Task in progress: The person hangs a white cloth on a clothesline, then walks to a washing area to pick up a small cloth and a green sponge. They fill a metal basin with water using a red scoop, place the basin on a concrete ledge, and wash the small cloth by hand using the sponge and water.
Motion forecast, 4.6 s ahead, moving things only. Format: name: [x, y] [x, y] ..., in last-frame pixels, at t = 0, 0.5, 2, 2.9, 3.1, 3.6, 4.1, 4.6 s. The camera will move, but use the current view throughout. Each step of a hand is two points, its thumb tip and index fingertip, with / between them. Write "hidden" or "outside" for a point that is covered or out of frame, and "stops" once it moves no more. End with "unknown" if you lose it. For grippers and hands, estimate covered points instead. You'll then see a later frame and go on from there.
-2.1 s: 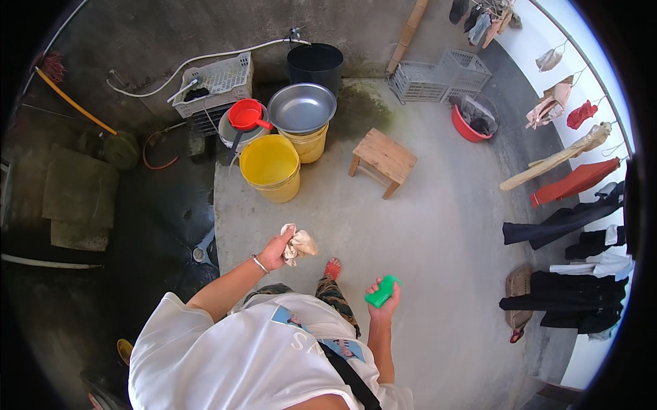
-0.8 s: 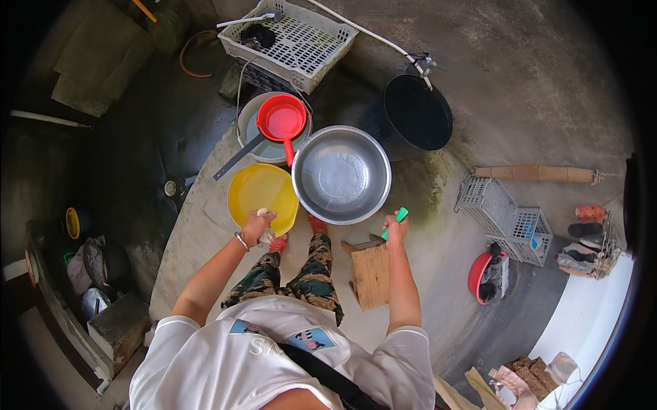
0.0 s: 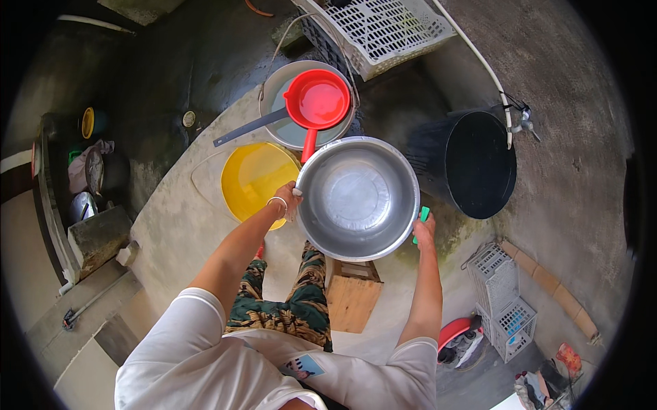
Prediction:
stainless steel basin: [357, 199] [327, 213] [112, 192] [106, 161] [102, 141] [111, 122] [106, 147] [125, 174]
small beige cloth: [295, 198] [264, 218] [110, 225] [105, 196] [108, 181] [117, 167] [104, 188] [112, 204]
green sponge-like block: [422, 219] [419, 222] [128, 145] [110, 114] [98, 95] [120, 70] [129, 110] [125, 173]
left hand: [301, 197]/[299, 192] [272, 213]/[272, 205] [107, 217]/[109, 215] [104, 187]/[106, 188] [106, 172]/[108, 174] [114, 153]/[118, 152] [106, 177]/[110, 178] [114, 194]/[117, 194]
right hand: [416, 220]/[420, 214] [408, 229]/[412, 216] [129, 153]/[129, 147] [110, 118]/[114, 114] [97, 97]/[100, 91] [121, 76]/[122, 73] [127, 119]/[131, 106] [123, 182]/[129, 172]

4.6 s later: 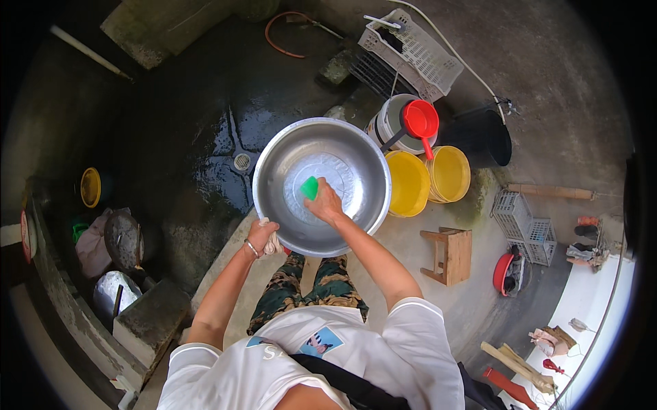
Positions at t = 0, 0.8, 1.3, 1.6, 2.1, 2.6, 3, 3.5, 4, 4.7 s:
stainless steel basin: [321, 187] [365, 175] [345, 163] [337, 153] [326, 155] [322, 154] [319, 161] [303, 169] [308, 160] [317, 155]
small beige cloth: [271, 240] [316, 230] [317, 222] [318, 214] [319, 218] [315, 219] [317, 222] [312, 232] [315, 227] [312, 225]
green sponge-like block: [310, 189] [343, 178] [353, 148] [339, 132] [318, 134] [315, 134] [314, 142] [298, 151] [303, 143] [311, 136]
red plastic scoop: [420, 120] [420, 120] [420, 120] [420, 120] [420, 120] [420, 120] [420, 120] [420, 120] [418, 120] [438, 130]
left hand: [277, 225]/[278, 225] [322, 215]/[323, 214] [318, 205]/[317, 202] [316, 194]/[316, 195] [315, 201]/[315, 202] [310, 202]/[311, 203] [312, 202]/[310, 202] [306, 214]/[303, 213] [308, 207]/[307, 208] [307, 205]/[308, 206]
right hand: [310, 200]/[318, 186] [346, 190]/[350, 175] [431, 171]/[428, 170] [430, 156]/[430, 155] [420, 156]/[410, 152] [404, 188]/[402, 190] [388, 198]/[386, 203] [389, 191]/[389, 195] [415, 163]/[423, 159] [426, 166]/[426, 168]

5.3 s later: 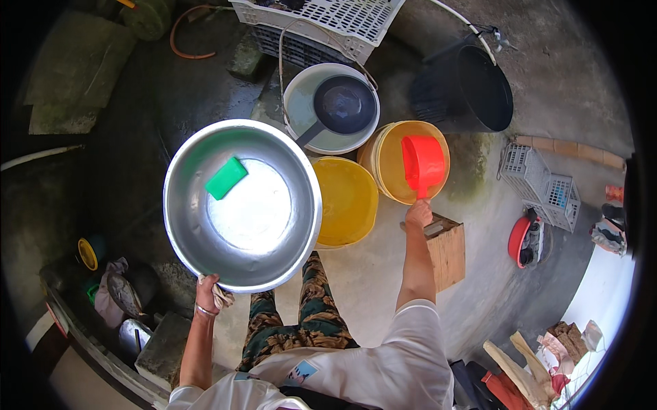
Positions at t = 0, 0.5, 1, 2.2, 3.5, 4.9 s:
stainless steel basin: [243, 206] [271, 205] [278, 198] [238, 205] [187, 285] [148, 396]
small beige cloth: [222, 295] [233, 285] [244, 276] [224, 290] [224, 344] [171, 404]
green sponge-like block: [226, 177] [256, 177] [294, 169] [225, 175] [156, 287] [148, 398]
red plastic scoop: [423, 163] [414, 161] [382, 164] [421, 160] [215, 250] hidden
left hand: [216, 275]/[220, 270] [233, 268]/[236, 263] [242, 255]/[243, 255] [217, 271]/[219, 266] [212, 336]/[212, 330] [168, 404]/[169, 405]
right hand: [418, 202]/[422, 204] [402, 215]/[405, 217] [389, 239]/[393, 238] [428, 210]/[435, 209] [177, 278]/[164, 269] [146, 393]/[148, 392]

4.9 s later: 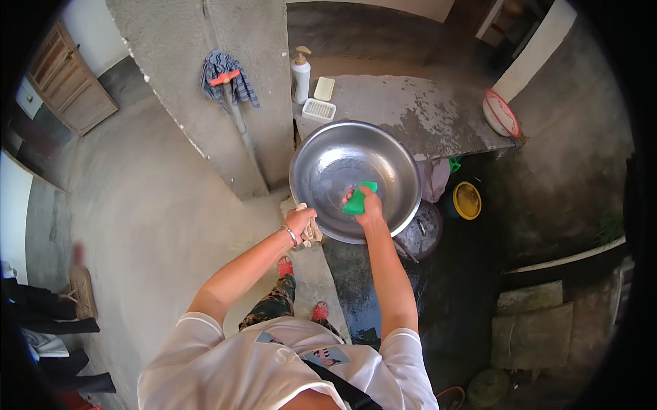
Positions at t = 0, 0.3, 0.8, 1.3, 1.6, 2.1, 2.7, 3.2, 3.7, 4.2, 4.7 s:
stainless steel basin: [355, 182] [369, 152] [375, 135] stops
small beige cloth: [310, 228] [327, 188] [335, 160] [367, 143] [373, 156] [368, 148] [357, 145] [358, 148] [364, 146] [361, 147] [356, 141]
green sponge-like block: [358, 199] [364, 168] [381, 157] [401, 143] [411, 145] [410, 142] [394, 130] [393, 133] [393, 133] [393, 133] [382, 132]
left hand: [316, 214]/[312, 215] [332, 174]/[330, 177] [344, 147]/[339, 153] [382, 146]/[371, 120] [371, 176]/[381, 157] [375, 158]/[381, 141] [361, 137]/[364, 133] [360, 131]/[357, 133] [368, 133]/[369, 142] [358, 132]/[353, 142] [357, 131]/[356, 130]
right hand: [361, 188]/[357, 189] [371, 162]/[366, 163] [387, 155]/[382, 158] [404, 144]/[401, 145] [412, 147]/[410, 147] [411, 145]/[407, 146] [372, 139]/[386, 129] [353, 156]/[359, 135] [376, 130]/[372, 138] [363, 155]/[369, 149] [371, 142]/[375, 140]

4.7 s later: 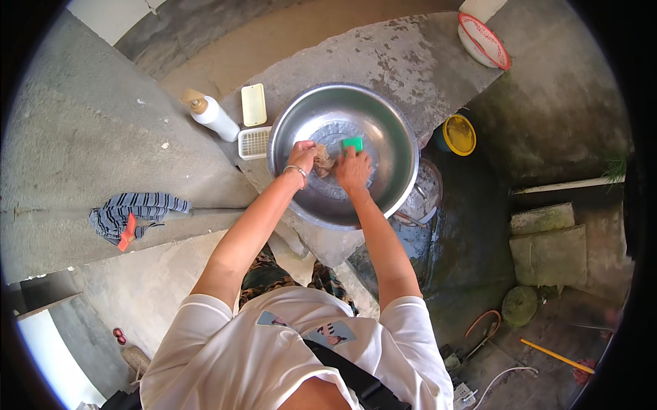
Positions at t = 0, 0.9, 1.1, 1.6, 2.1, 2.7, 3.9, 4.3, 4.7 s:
small beige cloth: [322, 161] [341, 166] [331, 166] [348, 170] [349, 171] [349, 173] [331, 160] [341, 174] [332, 176]
green sponge-like block: [352, 151] [355, 169] [345, 149] [366, 147] [339, 151] [363, 172] [349, 170] [355, 169] [359, 168]
left hand: [319, 149]/[318, 144] [342, 157]/[343, 155] [335, 141]/[350, 147] [340, 154]/[353, 152] [335, 152]/[349, 156] [345, 152]/[359, 155] [329, 147]/[339, 146] [339, 150]/[348, 154] [345, 155]/[352, 159]
right hand: [342, 158]/[345, 152] [348, 162]/[355, 147] [347, 150]/[358, 138] [354, 146]/[368, 132] [333, 159]/[335, 136] [352, 144]/[362, 130] [342, 150]/[355, 141] [340, 143]/[348, 129] [337, 150]/[342, 136]

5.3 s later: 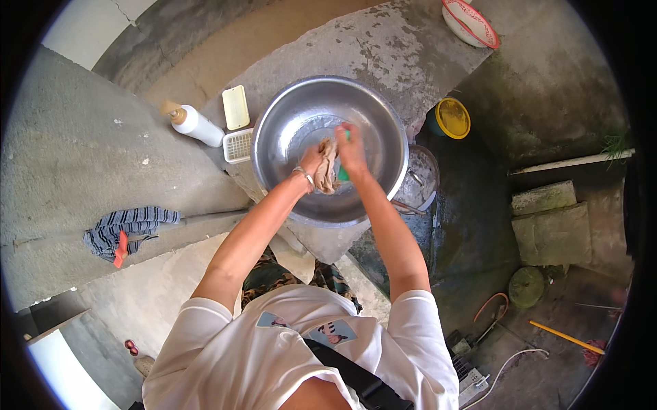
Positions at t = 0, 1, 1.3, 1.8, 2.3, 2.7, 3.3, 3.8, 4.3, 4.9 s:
small beige cloth: [325, 167] [326, 165] [329, 167] [327, 159] [327, 164] [327, 167] [312, 164] [323, 163] [321, 161] [330, 169]
green sponge-like block: [345, 159] hidden hidden [355, 160] [348, 166] [342, 171] [327, 142] [332, 135] [336, 140] [341, 137]
left hand: [327, 147]/[328, 143] [325, 143]/[340, 139] [326, 144]/[340, 136] [323, 141]/[341, 145] [317, 139]/[334, 141] [325, 146]/[332, 144] [317, 147]/[332, 139] [320, 149]/[330, 146] [314, 143]/[324, 138] [323, 146]/[333, 142]
right hand: [337, 132]/[341, 125] [330, 136]/[341, 116] [330, 136]/[338, 117] [354, 134]/[347, 137] [316, 153]/[324, 135] [337, 137]/[347, 123] [319, 148]/[330, 122] [330, 139]/[340, 117] [330, 141]/[341, 124] [330, 143]/[344, 119]

